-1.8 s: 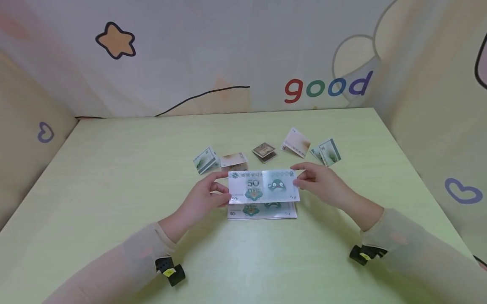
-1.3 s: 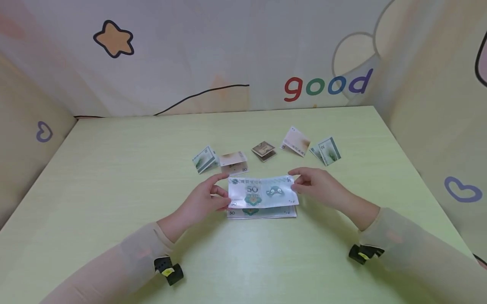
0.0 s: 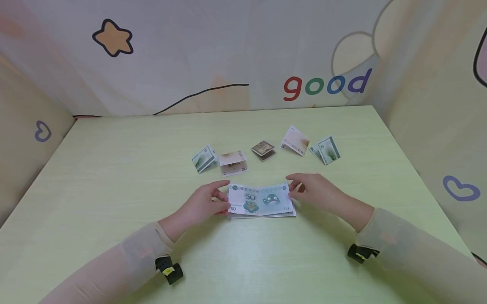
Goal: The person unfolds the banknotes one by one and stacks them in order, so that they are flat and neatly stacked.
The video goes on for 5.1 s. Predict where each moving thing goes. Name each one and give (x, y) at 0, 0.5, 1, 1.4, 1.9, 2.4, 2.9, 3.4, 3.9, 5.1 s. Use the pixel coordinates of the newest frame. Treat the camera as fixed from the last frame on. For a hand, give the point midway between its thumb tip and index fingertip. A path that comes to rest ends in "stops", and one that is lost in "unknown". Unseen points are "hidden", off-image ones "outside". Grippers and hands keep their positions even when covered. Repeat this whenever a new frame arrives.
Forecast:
left hand: (235, 191) (234, 192) (234, 194) (259, 214) (262, 217) (264, 216) (259, 223) (258, 224) (250, 224) (224, 186)
right hand: (287, 185) (277, 203) stops

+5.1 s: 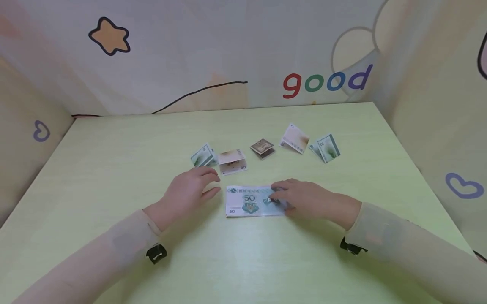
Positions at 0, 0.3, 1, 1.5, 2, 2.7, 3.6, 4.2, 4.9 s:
pink 20 banknote: (232, 161) (232, 161) (233, 162) (233, 162) (235, 158) (252, 157) (261, 161) (256, 166) (258, 181)
left hand: (223, 185) (222, 171) (227, 164) (226, 160) (221, 148) (231, 150) (241, 159) (236, 164) (247, 182)
right hand: (278, 203) (277, 199) (277, 198) (276, 197) (273, 183) (269, 170) (274, 168) (275, 171) (273, 181)

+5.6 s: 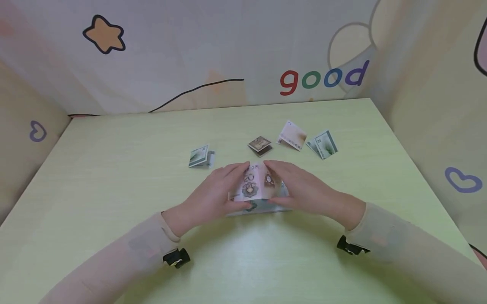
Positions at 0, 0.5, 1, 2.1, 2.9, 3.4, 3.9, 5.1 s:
pink 20 banknote: (259, 182) (257, 190) (258, 194) (257, 197) stops
left hand: (253, 183) (249, 193) (249, 197) (246, 200) (245, 201) (246, 201) (253, 210) (256, 223)

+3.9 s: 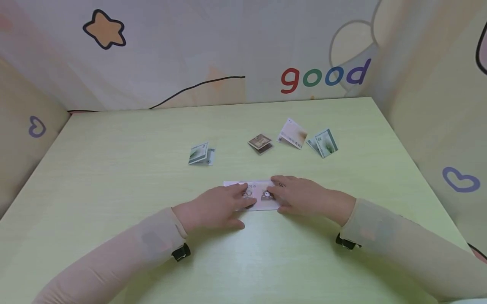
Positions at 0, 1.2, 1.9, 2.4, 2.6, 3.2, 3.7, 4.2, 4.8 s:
pink 20 banknote: (258, 195) (247, 196) stops
left hand: (252, 208) (256, 221) unknown
right hand: (273, 197) (261, 198) (260, 197) (261, 197) (263, 198) (279, 159) (290, 138) (291, 131) (290, 132)

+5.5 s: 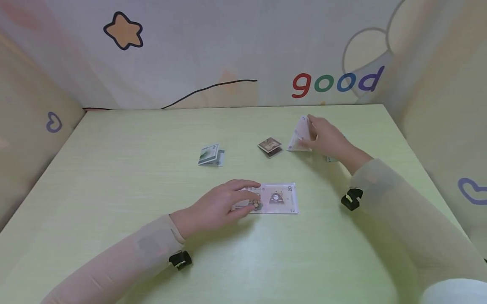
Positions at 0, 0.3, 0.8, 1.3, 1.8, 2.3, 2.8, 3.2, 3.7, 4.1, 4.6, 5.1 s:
pink 20 banknote: (301, 135) (302, 136) (298, 149) (284, 172) (273, 195) (280, 193) (271, 184) (270, 181) (268, 188) (267, 188) (268, 186) (267, 192)
left hand: (259, 201) (259, 201) (259, 197) (262, 178) (273, 169) (266, 170) (250, 166) (245, 166) (248, 180) (256, 187) (264, 185) (259, 191)
right hand: (302, 131) (304, 130) (301, 138) (288, 155) (276, 174) (276, 178) (286, 185) (292, 181) (290, 178) (287, 177) (285, 177) (289, 180)

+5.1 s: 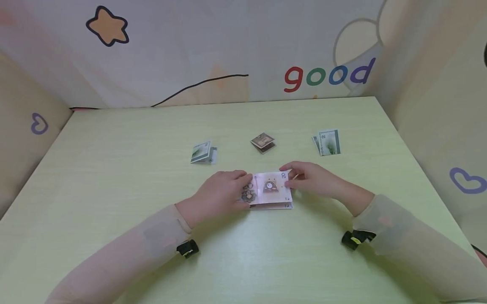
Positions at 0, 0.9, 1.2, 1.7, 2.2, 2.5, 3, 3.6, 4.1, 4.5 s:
left hand: (253, 188) (254, 197) (254, 197) (255, 198) (256, 210) (256, 215) (256, 219) (255, 219) (255, 219) (250, 218)
right hand: (282, 176) (271, 198) (272, 198) (271, 198) (268, 197) (263, 197) stops

